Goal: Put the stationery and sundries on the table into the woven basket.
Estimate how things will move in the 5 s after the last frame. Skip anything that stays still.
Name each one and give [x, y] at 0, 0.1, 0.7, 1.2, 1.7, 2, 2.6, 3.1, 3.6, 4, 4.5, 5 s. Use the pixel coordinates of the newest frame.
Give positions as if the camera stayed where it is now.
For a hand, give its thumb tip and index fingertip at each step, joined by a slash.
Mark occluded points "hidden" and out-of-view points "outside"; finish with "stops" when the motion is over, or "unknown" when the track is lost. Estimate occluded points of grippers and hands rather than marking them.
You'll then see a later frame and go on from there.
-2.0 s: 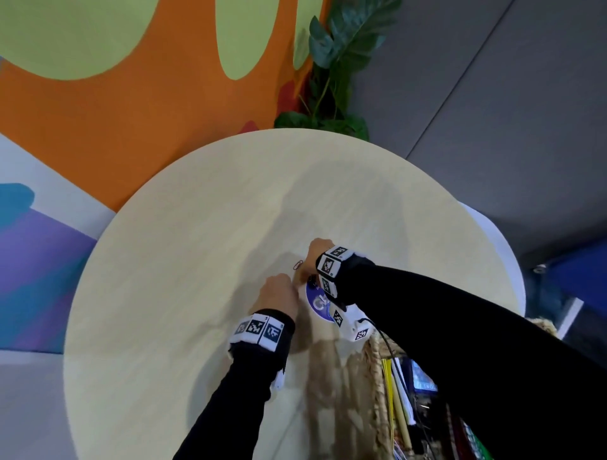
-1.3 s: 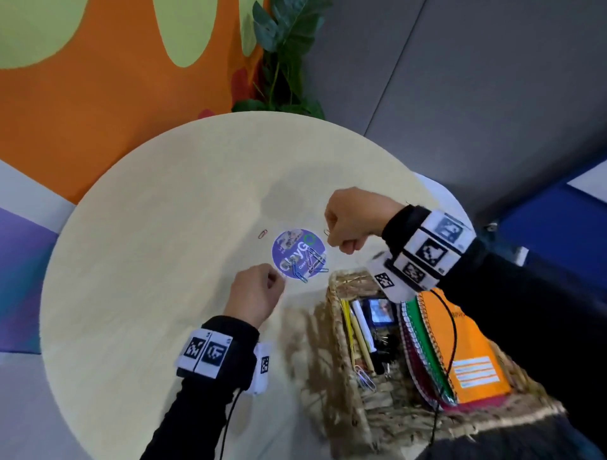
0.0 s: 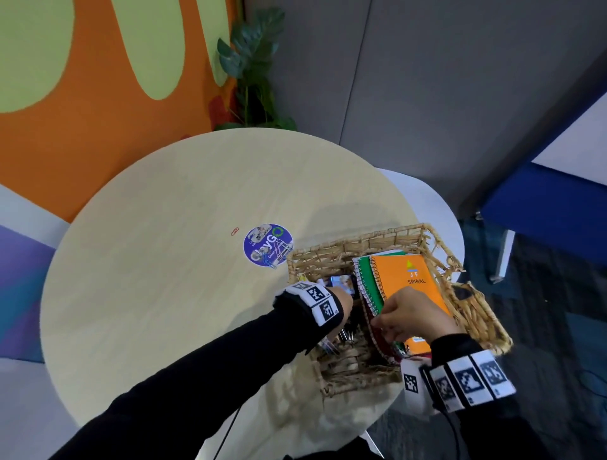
left hand: [338, 328]/[330, 329] [347, 317]/[336, 314] [237, 227]/[233, 228] [239, 232]/[238, 231] [235, 234]/[237, 233] [254, 245]/[252, 246] [329, 319]/[329, 319] [333, 333]/[333, 330] [266, 244]/[260, 253] [269, 254]/[263, 250] [267, 255]/[268, 252] [267, 238]/[275, 227]
right hand: [373, 321]/[381, 330] [369, 313]/[379, 322] [262, 227]/[256, 234] [259, 252]/[273, 241] [268, 235]/[271, 235] [333, 294]/[329, 302] [346, 302]/[350, 307] [383, 304]/[390, 320] [335, 209]/[331, 214] [282, 207]/[287, 212] [288, 238]/[280, 234] [337, 271]/[340, 269]

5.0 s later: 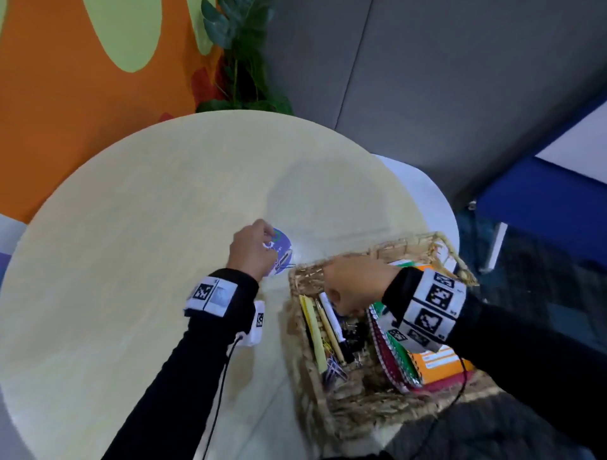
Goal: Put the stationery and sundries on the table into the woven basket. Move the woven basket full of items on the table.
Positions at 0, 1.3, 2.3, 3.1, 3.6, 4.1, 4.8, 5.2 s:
woven basket of stationery: [389, 332] [389, 332] [389, 332] [389, 332] [389, 332] [389, 332] [398, 328] [358, 289]
white paper clip: hidden hidden hidden [259, 288] [328, 338] hidden hidden hidden
left hand: [265, 251]/[274, 238] [329, 278]/[326, 283] [257, 257]/[257, 263] [260, 293]/[254, 299] [331, 348]/[327, 350] [342, 367]/[350, 378] [329, 370]/[318, 364] [263, 359]/[251, 335]
right hand: [348, 296]/[355, 298] [394, 340]/[402, 347] [289, 253]/[290, 247] [313, 261]/[315, 266] [333, 357]/[343, 347] [444, 342]/[449, 342] [499, 364]/[489, 364] [473, 316]/[464, 323]

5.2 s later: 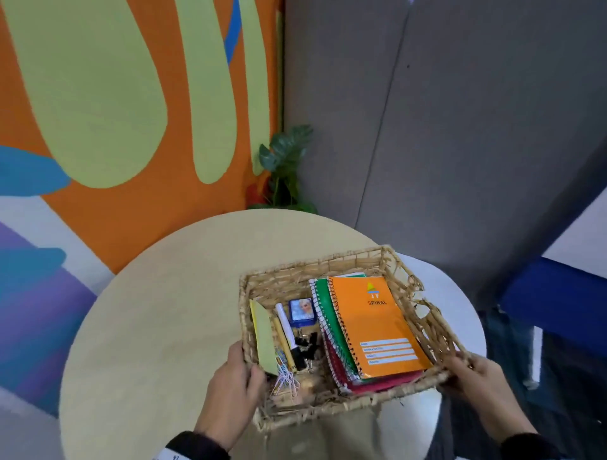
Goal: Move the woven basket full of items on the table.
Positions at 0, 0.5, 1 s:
woven basket of stationery: [346, 332] [201, 262] [164, 268]
left hand: [263, 362]/[257, 345] [127, 308]/[116, 298] [111, 294]/[105, 295]
right hand: [446, 363]/[440, 371] [275, 245]/[276, 241] [229, 246]/[229, 241]

